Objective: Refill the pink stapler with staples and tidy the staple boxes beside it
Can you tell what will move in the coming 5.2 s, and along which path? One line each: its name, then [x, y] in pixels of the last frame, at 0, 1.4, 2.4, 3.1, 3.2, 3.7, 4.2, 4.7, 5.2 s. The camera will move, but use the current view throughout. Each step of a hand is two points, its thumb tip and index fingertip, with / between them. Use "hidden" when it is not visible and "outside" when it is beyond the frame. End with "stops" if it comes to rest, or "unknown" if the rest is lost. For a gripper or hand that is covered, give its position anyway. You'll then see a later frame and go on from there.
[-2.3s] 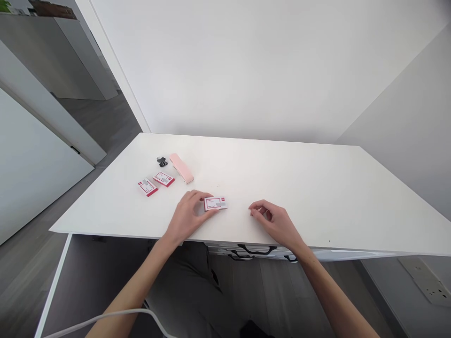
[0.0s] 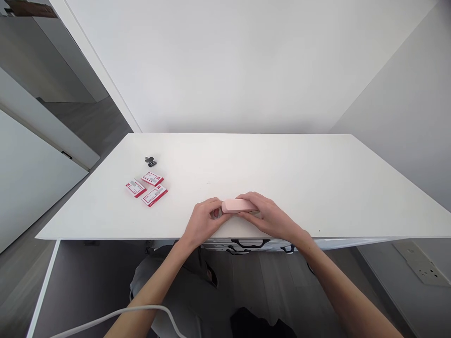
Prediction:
pink stapler: [238, 206] [243, 209] [253, 207] [253, 201] [252, 202] [252, 210] [240, 224] stops
red and white staple box: [154, 195] [154, 195] [154, 195] [157, 194] [156, 194] [165, 196] [200, 211] [204, 215] [207, 208]
left hand: [232, 211]/[222, 219] [243, 216]/[241, 208] [235, 213]/[233, 203] [170, 197]/[159, 187] [164, 201]/[150, 192] [163, 206]/[155, 198] [196, 222]/[194, 208] [200, 225]/[199, 209] [191, 214]/[195, 204]
right hand: [242, 214]/[237, 204] [250, 210]/[245, 204] [275, 210]/[275, 198] [271, 207]/[273, 198] [272, 209]/[273, 196] [288, 219]/[284, 215] [222, 234]/[216, 233] [215, 223]/[212, 217] [221, 217]/[220, 210]

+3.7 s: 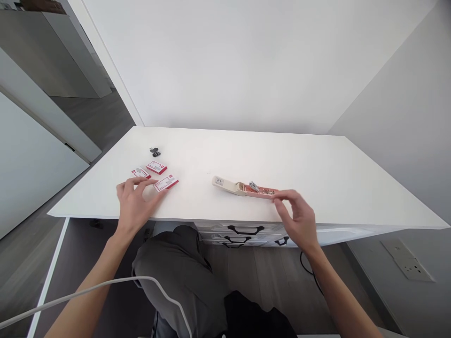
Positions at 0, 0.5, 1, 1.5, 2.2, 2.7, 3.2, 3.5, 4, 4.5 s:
pink stapler: [245, 189] [236, 194] stops
red and white staple box: [166, 183] [197, 196] [198, 198] [200, 194] [193, 192] [186, 183] [183, 183] [185, 179] [184, 174] [179, 180]
left hand: [165, 189]/[158, 183] [195, 203]/[193, 192] [198, 206]/[198, 193] [191, 196]/[194, 189] [186, 192]/[191, 186] [187, 192]/[190, 189] [185, 192]/[189, 188] [184, 190]/[187, 185] [178, 185]/[183, 187] [178, 188]/[183, 191]
right hand: [277, 200]/[274, 198] [218, 212]/[213, 211] [212, 204]/[210, 200] [218, 198]/[217, 193] [213, 197]/[206, 197] [195, 178]/[190, 177] [190, 176]/[185, 176] [193, 172]/[189, 172] [200, 169]/[202, 164] [196, 174]/[198, 169]

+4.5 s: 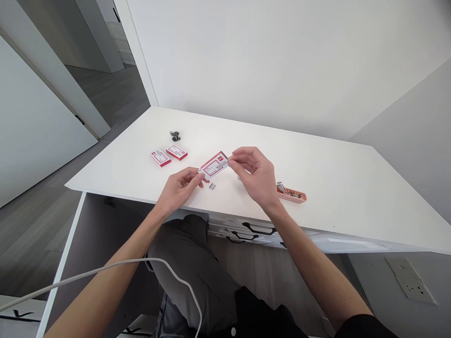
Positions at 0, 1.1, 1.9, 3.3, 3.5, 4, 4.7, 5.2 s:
pink stapler: [289, 193] [289, 193] [289, 193] [289, 193] [289, 193] [289, 193] [277, 185] [295, 179]
red and white staple box: [214, 165] [214, 166] [211, 171] [170, 166] stops
small strip of metal staples: [212, 186] [212, 186] [212, 186] [215, 184] [216, 181] [231, 176] [271, 174] [281, 170]
left hand: [207, 174]/[208, 178] [206, 173]/[206, 180] [206, 176]/[204, 184] [199, 181]/[194, 182] [207, 181]/[204, 181] [227, 182]/[229, 174] [269, 178]/[269, 175] [281, 173]/[277, 174]
right hand: [231, 161]/[234, 156] [230, 162]/[232, 156] [227, 169]/[228, 165] [213, 186]/[212, 183] [212, 183]/[211, 182] [233, 170]/[223, 179] [302, 196]/[300, 191] [310, 184]/[305, 180]

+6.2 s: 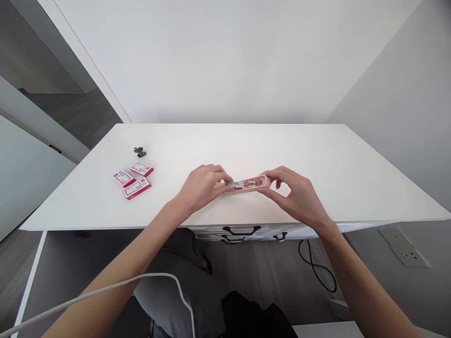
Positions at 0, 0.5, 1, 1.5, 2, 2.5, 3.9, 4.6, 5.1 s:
pink stapler: [247, 185] [240, 186] [225, 186] [212, 192] [207, 194] [221, 193] [230, 183] [229, 176] [229, 177]
red and white staple box: [137, 188] [137, 188] [137, 188] [137, 188] [137, 188] [137, 191] [176, 195] [218, 186] [217, 186]
left hand: [233, 186]/[232, 185] [229, 186]/[228, 185] [221, 187]/[219, 189] [202, 197]/[203, 191] [162, 193]/[165, 190] [132, 200]/[125, 190] [180, 203]/[179, 187] [216, 200]/[218, 180] [135, 182]/[115, 168]
right hand: [260, 187]/[260, 184] [248, 185]/[248, 176] [220, 186]/[220, 181] [209, 191]/[208, 185] [203, 195]/[200, 190] [225, 199]/[223, 187] [226, 205]/[232, 167] [224, 198]/[234, 164] [225, 196]/[238, 163]

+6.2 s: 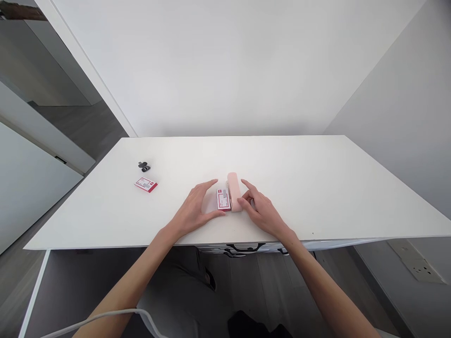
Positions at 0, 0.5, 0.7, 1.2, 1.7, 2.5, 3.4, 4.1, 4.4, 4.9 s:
red and white staple box: [146, 185] [146, 185] [148, 185] [218, 195] [224, 197] stops
left hand: [224, 213]/[219, 182] [162, 188]/[138, 173] [160, 187]/[140, 175] [224, 209]/[216, 176] [229, 212]/[223, 178] [224, 211]/[219, 183] [226, 210]/[224, 187] [225, 211]/[227, 193] [187, 181]/[187, 174] [148, 170]/[145, 166]

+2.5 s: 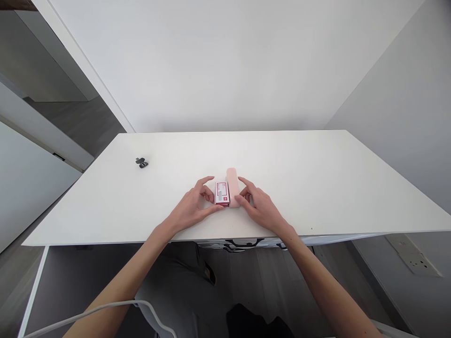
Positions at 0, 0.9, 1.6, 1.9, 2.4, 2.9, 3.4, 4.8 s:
black binder clips: [142, 162] [142, 162] [142, 162] [142, 162] [141, 163] [164, 161] [213, 173] [220, 177]
left hand: [222, 207]/[217, 179] [224, 207]/[222, 183] [223, 208]/[225, 189] [185, 177]/[184, 170] [145, 166]/[142, 162] [170, 163]/[168, 159] [216, 178]/[218, 174] [210, 181]/[224, 166]

